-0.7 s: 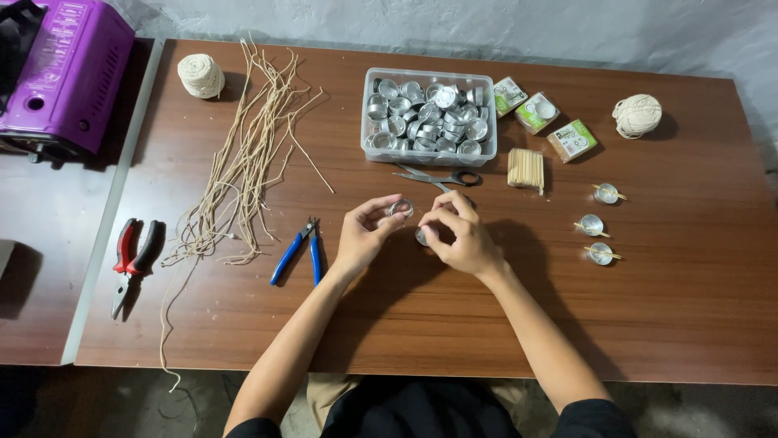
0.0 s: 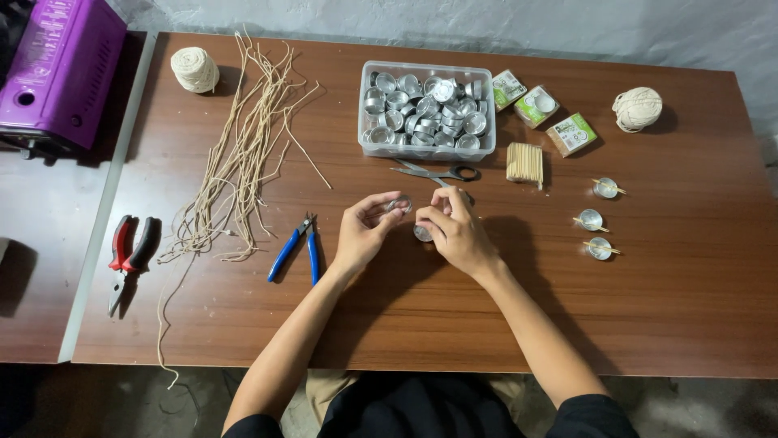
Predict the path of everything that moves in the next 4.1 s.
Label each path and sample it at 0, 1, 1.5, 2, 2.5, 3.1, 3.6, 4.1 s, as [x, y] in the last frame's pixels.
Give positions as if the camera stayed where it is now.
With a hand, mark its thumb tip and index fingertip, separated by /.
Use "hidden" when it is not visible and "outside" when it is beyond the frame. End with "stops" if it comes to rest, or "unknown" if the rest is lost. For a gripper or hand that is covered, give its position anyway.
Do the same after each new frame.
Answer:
short piece of wick: hidden hidden hidden hidden [401, 217] [403, 197] [402, 206] [401, 215]
left hand: [402, 212]/[399, 190] [412, 233]/[410, 207] [408, 223]/[406, 218] [404, 221]/[402, 210] [395, 220]/[402, 197] [394, 216]/[389, 190] [385, 214]/[404, 205] [402, 216]/[405, 199]
right hand: [419, 218]/[423, 219] [429, 226]/[437, 228] [431, 227]/[438, 228] [432, 228]/[438, 229] [426, 220]/[429, 213] [425, 214]/[422, 216] [423, 217]/[417, 207] [425, 214]/[424, 204]

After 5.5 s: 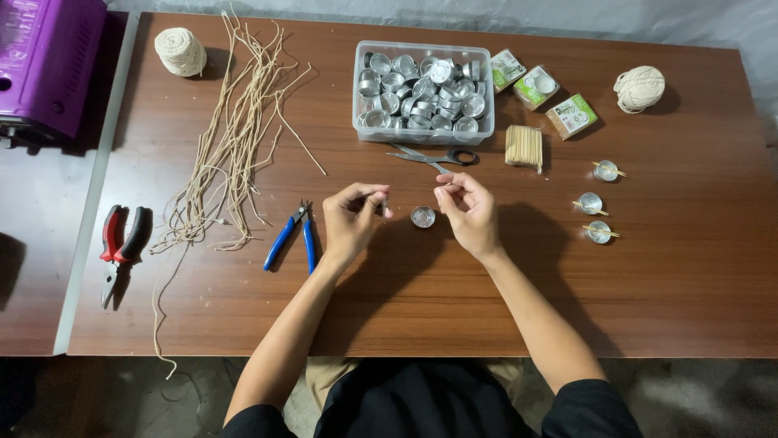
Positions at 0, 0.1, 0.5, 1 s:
short piece of wick: [384, 208] [383, 208] [414, 203] [449, 197]
right hand: [440, 193]/[436, 183] [440, 193]/[438, 181] [447, 188]/[447, 175] [452, 185]/[454, 171]

